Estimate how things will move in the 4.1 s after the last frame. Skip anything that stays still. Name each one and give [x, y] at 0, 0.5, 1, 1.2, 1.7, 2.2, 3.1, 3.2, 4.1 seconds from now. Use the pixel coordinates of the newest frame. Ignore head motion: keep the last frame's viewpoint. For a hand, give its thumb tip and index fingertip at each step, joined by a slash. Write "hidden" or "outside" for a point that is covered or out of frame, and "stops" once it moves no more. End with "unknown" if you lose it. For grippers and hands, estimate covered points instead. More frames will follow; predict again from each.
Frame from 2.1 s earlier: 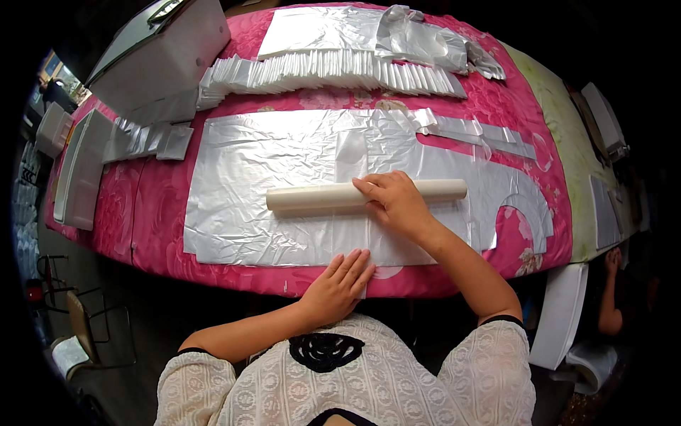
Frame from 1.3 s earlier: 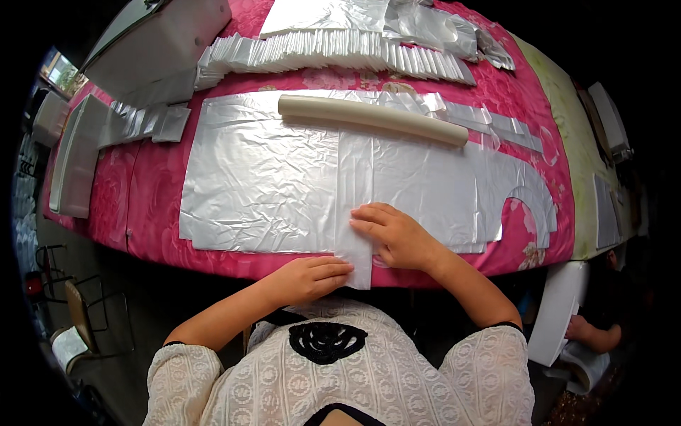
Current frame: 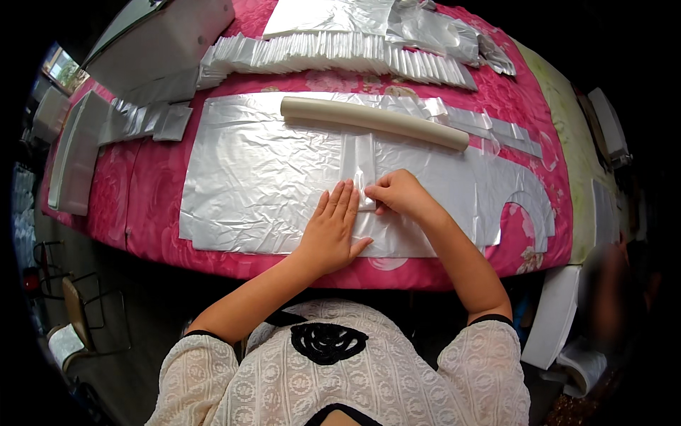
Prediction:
thin white plastic apron: [360, 176] [359, 177] [360, 179] [360, 181] [361, 225] [354, 201] [361, 196] [362, 195] hidden
left hand: [367, 238]/[355, 190] [358, 222]/[353, 184] [343, 212]/[354, 185] [345, 217]/[351, 207] [354, 263]/[361, 235] [342, 223]/[336, 199] [379, 227]/[348, 169] [378, 226]/[347, 169] [280, 295]/[285, 301]
right hand: [364, 190]/[373, 201] [370, 206]/[362, 173] [385, 183]/[364, 167] [385, 181]/[364, 167] [378, 227]/[364, 222] [373, 209]/[370, 207] [364, 208]/[374, 205] [369, 212]/[381, 202] [269, 291]/[260, 253]

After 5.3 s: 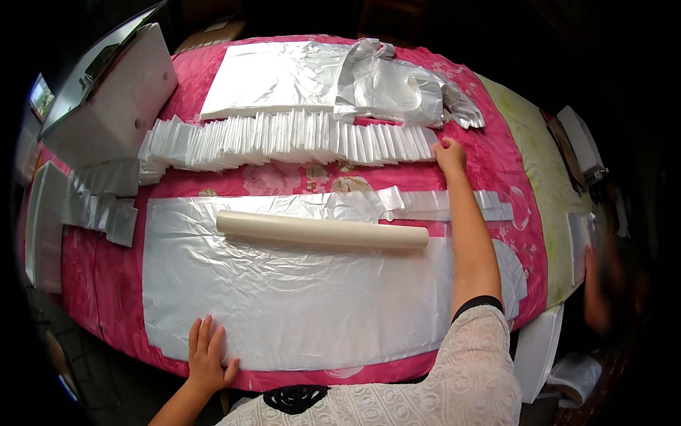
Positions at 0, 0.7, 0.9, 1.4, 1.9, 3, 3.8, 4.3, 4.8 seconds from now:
cream plastic tube: [322, 232] [322, 232] [302, 230] [320, 304] [336, 302] [353, 309] [349, 318] [332, 320] [314, 318]
thin white plastic apron: [298, 282] [298, 282] [298, 282] [298, 282] [298, 282] [284, 254] [275, 261] [277, 265] [314, 267]
left hand: [234, 360]/[219, 330] [237, 355]/[224, 325] [238, 354]/[224, 325] [247, 347]/[231, 318] [239, 343]/[224, 315] [172, 229]/[153, 217] [164, 211]/[160, 211] [174, 226]/[157, 206] [221, 282]/[203, 248]
right hand: [436, 142]/[444, 139] [409, 145]/[423, 134] [362, 222]/[364, 194] [352, 322]/[343, 273] [339, 323]/[354, 270] [367, 330]/[373, 286] [316, 296]/[332, 245] [300, 285]/[322, 249] [360, 220]/[370, 191]

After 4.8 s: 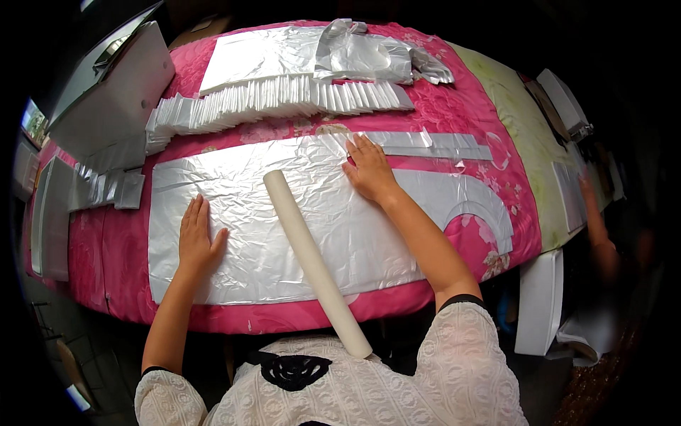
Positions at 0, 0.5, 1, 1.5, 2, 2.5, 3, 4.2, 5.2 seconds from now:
cream plastic tube: [311, 263] [311, 263] [311, 263] [311, 263] [311, 263] [311, 263] [311, 263] [445, 196] [344, 249]
thin white plastic apron: [306, 215] [318, 222] [317, 222] [319, 222] [318, 221] [318, 227] [319, 225] [308, 211] [308, 211]
right hand: [344, 166]/[351, 141] [441, 139]/[445, 134] [455, 143]/[456, 139] [448, 166]/[457, 160] [468, 133]/[470, 131] [476, 138]/[482, 139] [484, 152]/[482, 146] [440, 204]/[459, 175] [395, 227]/[400, 202]

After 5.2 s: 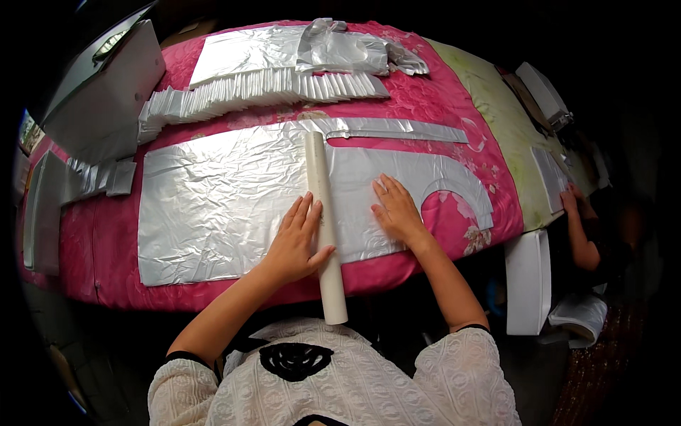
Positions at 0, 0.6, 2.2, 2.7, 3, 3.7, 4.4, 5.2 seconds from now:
cream plastic tube: [325, 226] [325, 226] [333, 222] [328, 224] [328, 222] [328, 222] [334, 223] [188, 238]
thin white plastic apron: [293, 195] [292, 196] [275, 198] [276, 193] [278, 199] [265, 197] [254, 197] [185, 205]
left hand: [329, 249]/[317, 203] [328, 237]/[313, 195] [231, 205]/[239, 183] [315, 230]/[308, 196] [313, 232]/[308, 197] [319, 237]/[314, 206] [331, 243]/[315, 193] [157, 312]/[149, 291]
right hand: [374, 206]/[378, 182] [467, 183]/[469, 181] [339, 299]/[354, 296] [326, 236]/[346, 245] [332, 114]/[325, 130] [183, 135]/[198, 117] [340, 231]/[333, 198] [190, 246]/[179, 228]

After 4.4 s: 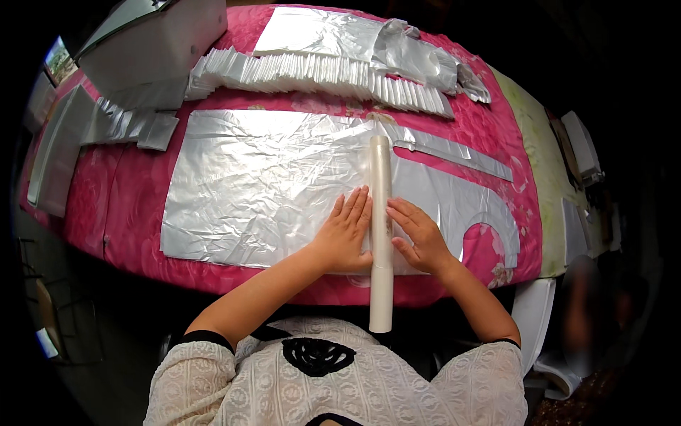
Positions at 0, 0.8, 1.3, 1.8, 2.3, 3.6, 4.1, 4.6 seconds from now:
cream plastic tube: [381, 231] [225, 215] [195, 220] [248, 179] [296, 204] [269, 277] [263, 308] [318, 239]
thin white plastic apron: [309, 189] [229, 179] [201, 183] [257, 146] [306, 164] [290, 241] [378, 195] [341, 220]
left hand: [373, 250]/[368, 198] [173, 286]/[166, 262] [210, 304]/[191, 274] [257, 295]/[254, 270] [299, 304]/[300, 286] [260, 319]/[264, 314] [239, 349]/[246, 341] [293, 249]/[310, 220]
right hand: [390, 242]/[390, 209] [228, 226]/[218, 203] [176, 203]/[193, 162] [217, 168]/[235, 147] [279, 188]/[285, 168] [328, 178]/[331, 183] [427, 144]/[426, 148] [364, 146]/[365, 151]

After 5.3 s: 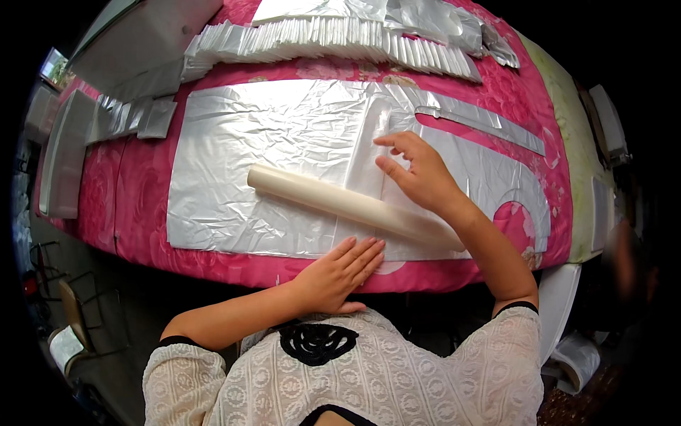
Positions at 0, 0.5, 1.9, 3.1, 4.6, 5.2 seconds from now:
cream plastic tube: [360, 208] [459, 145] [350, 114] stops
thin white plastic apron: [362, 183] [366, 185] [357, 224] [360, 182] [355, 193] [361, 192]
left hand: [368, 309]/[378, 254] [366, 305]/[378, 250] [332, 295]/[352, 281] [365, 244]/[357, 195] [337, 203]/[327, 170] [364, 215]/[355, 167]
right hand: [381, 163]/[379, 142] [476, 186]/[481, 157] [370, 252]/[354, 230] [369, 204]/[377, 194] [370, 200]/[370, 206] [364, 191]/[373, 208]

